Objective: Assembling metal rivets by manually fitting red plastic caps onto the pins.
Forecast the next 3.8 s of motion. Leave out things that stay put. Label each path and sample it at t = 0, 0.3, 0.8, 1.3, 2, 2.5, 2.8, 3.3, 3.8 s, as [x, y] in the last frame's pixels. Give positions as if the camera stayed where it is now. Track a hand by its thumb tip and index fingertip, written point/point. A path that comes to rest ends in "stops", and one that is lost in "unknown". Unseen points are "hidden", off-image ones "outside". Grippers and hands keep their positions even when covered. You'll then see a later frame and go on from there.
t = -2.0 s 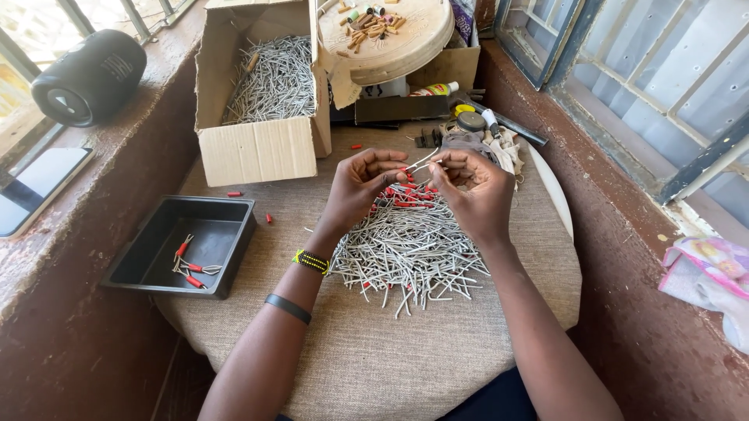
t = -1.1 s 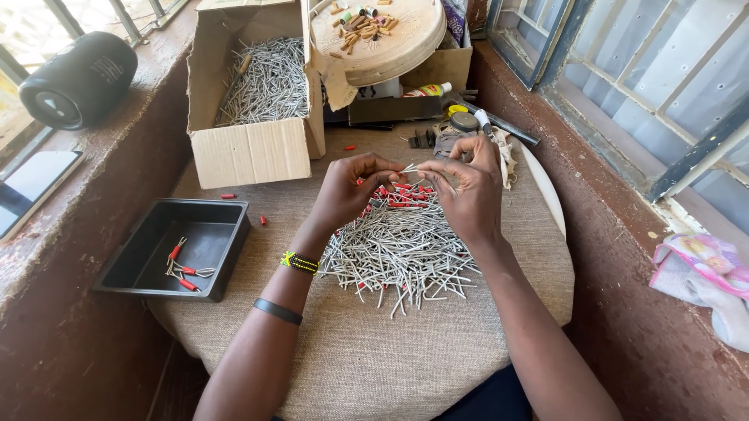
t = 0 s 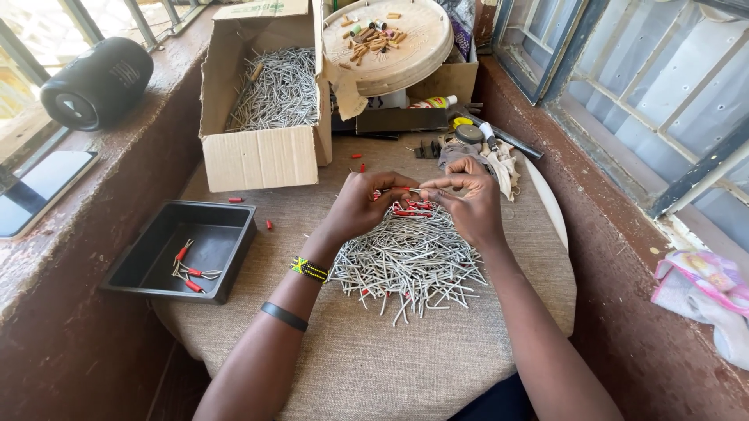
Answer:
grey metal pins with red plastic cap: [405, 189] [407, 192] [406, 187] [408, 183] [407, 181] [403, 183] [340, 160] [180, 262] [180, 262]
left hand: [410, 193]/[421, 186] [414, 198]/[416, 179] [412, 193]/[416, 154] [411, 187]/[412, 154] [416, 186]/[412, 176] [414, 184]/[408, 178] [343, 169]/[341, 159] [292, 199]/[300, 193] [377, 193]/[390, 196]
right hand: [423, 194]/[426, 186] [419, 193]/[422, 186] [418, 187]/[418, 180] [418, 183]/[419, 173] [422, 187]/[424, 178] [418, 186]/[417, 176] [431, 178]/[427, 172] [404, 242]/[396, 215] [414, 217]/[408, 216]

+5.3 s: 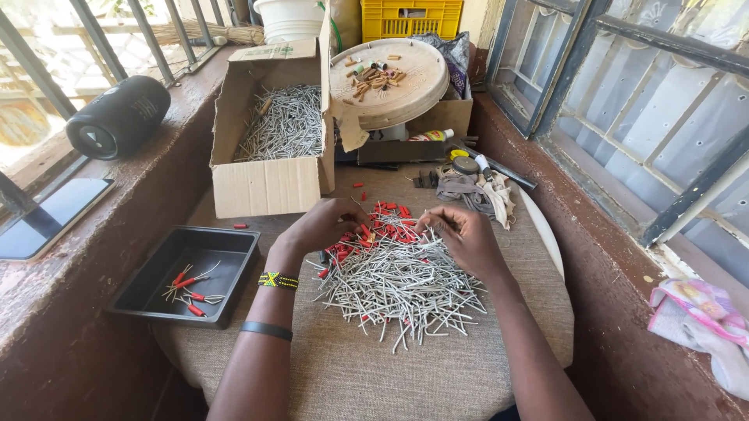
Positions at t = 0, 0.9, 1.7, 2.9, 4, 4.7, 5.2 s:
grey metal pins with red plastic cap: [412, 221] [412, 217] [401, 205] [393, 201] [407, 212] [409, 210] [402, 202]
left hand: [362, 229]/[367, 226] [378, 228]/[380, 220] [395, 211]/[401, 202] [390, 198]/[393, 198] [408, 211]/[407, 210] [403, 206]/[405, 202] [400, 202]/[400, 196]
right hand: [424, 219]/[416, 228] [429, 215]/[419, 222] [432, 206]/[427, 207] [436, 210]/[426, 192] [420, 213]/[417, 209] [444, 199]/[441, 197] [429, 205]/[424, 201]

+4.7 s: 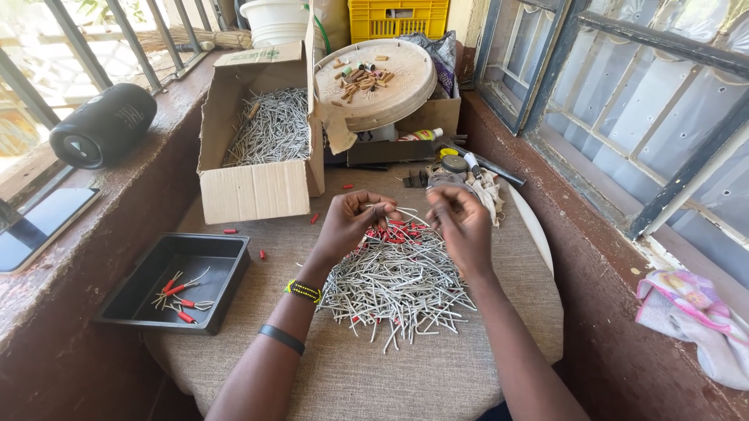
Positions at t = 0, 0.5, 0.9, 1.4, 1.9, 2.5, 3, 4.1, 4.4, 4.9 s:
grey metal pins with red plastic cap: [398, 210] [391, 203] [386, 205] [389, 210] [384, 212] [387, 215] [376, 203] [389, 205] [391, 207] [387, 202]
left hand: [392, 207]/[394, 203] [388, 203]/[389, 196] [385, 206]/[388, 200] [389, 200]/[390, 218] [388, 196]/[384, 218] [394, 208]/[397, 219] [370, 190]/[385, 202] [382, 198]/[394, 205] [389, 202]/[397, 211] [381, 194]/[389, 201]
right hand: [432, 199]/[429, 197] [417, 205]/[412, 201] [417, 217]/[408, 216] [413, 214]/[408, 219] [407, 224]/[392, 225] [394, 225]/[399, 249] [425, 215]/[401, 207] [413, 204]/[417, 202] [407, 209]/[411, 204] [410, 213]/[408, 205]

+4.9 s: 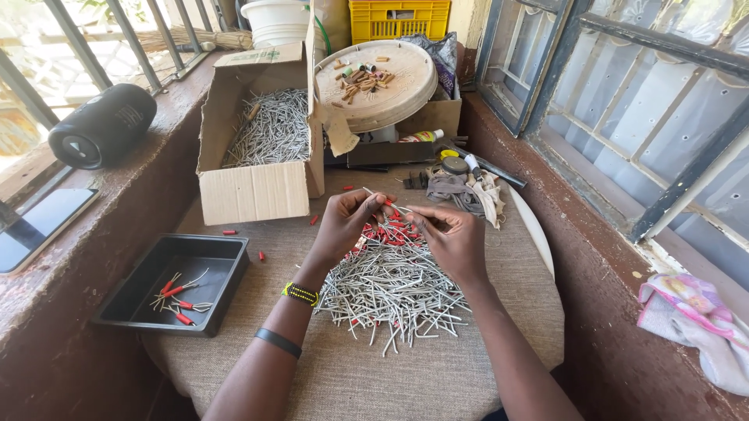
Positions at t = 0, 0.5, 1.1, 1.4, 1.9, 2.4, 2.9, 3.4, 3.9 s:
left hand: [383, 196]/[391, 203] [392, 203]/[398, 208] [394, 207]/[397, 214] [387, 198]/[392, 207] [393, 206]/[397, 211] [390, 202]/[401, 209] [387, 199]/[400, 201] [380, 197]/[394, 202] [378, 192]/[392, 198]
right hand: [411, 215]/[410, 207] [413, 212]/[407, 217] [409, 223]/[401, 230] [394, 219]/[388, 209] [398, 221]/[392, 225] [409, 221]/[391, 219] [413, 216]/[404, 213] [420, 212]/[408, 206] [413, 215]/[410, 209]

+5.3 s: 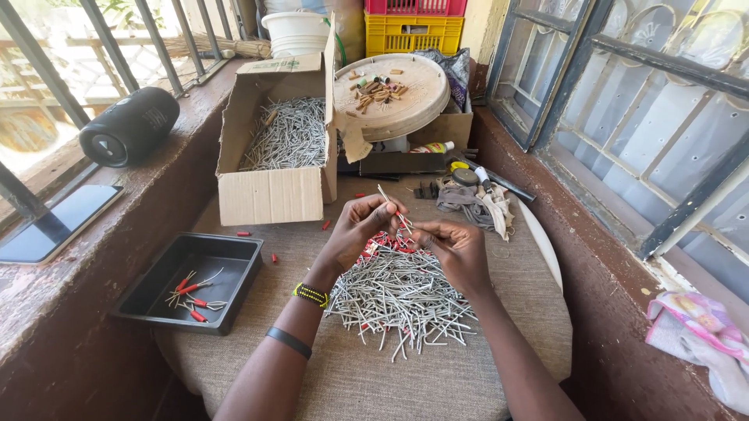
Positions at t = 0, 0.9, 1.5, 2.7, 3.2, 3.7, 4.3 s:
grey metal pins with red plastic cap: [393, 209] [387, 209] [392, 211] [183, 306] stops
left hand: [394, 206]/[404, 212] [383, 198]/[395, 206] [394, 203]/[398, 215] [346, 248]/[353, 249] [343, 248]/[349, 248] [377, 218]/[378, 210] [383, 231]/[376, 224]
right hand: [414, 233]/[409, 225] [412, 232]/[400, 224] [404, 240]/[392, 226] [391, 309]/[378, 265] [388, 286]/[380, 250] [413, 245]/[406, 238] [399, 271]/[399, 272]

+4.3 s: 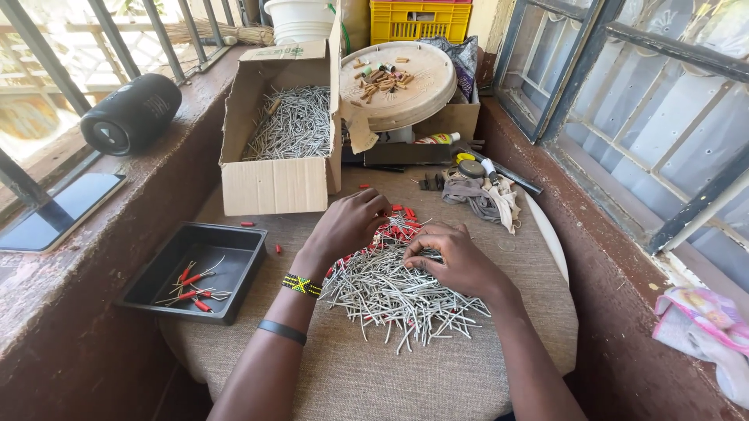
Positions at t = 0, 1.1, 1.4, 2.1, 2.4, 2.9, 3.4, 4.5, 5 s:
left hand: [389, 222]/[382, 215] [407, 210]/[408, 203] [415, 213]/[413, 206] [406, 204]/[408, 202] [407, 203]/[409, 201] [414, 211]/[415, 205] [414, 209]/[417, 202] [399, 200]/[407, 194] [408, 209]/[416, 202]
right hand: [405, 262]/[405, 263] [428, 214]/[425, 212] [425, 217]/[423, 217] [434, 214]/[434, 211] [436, 213]/[438, 210] [426, 217]/[429, 216] [426, 218]/[431, 212] [435, 210]/[435, 207] [437, 213]/[438, 205]

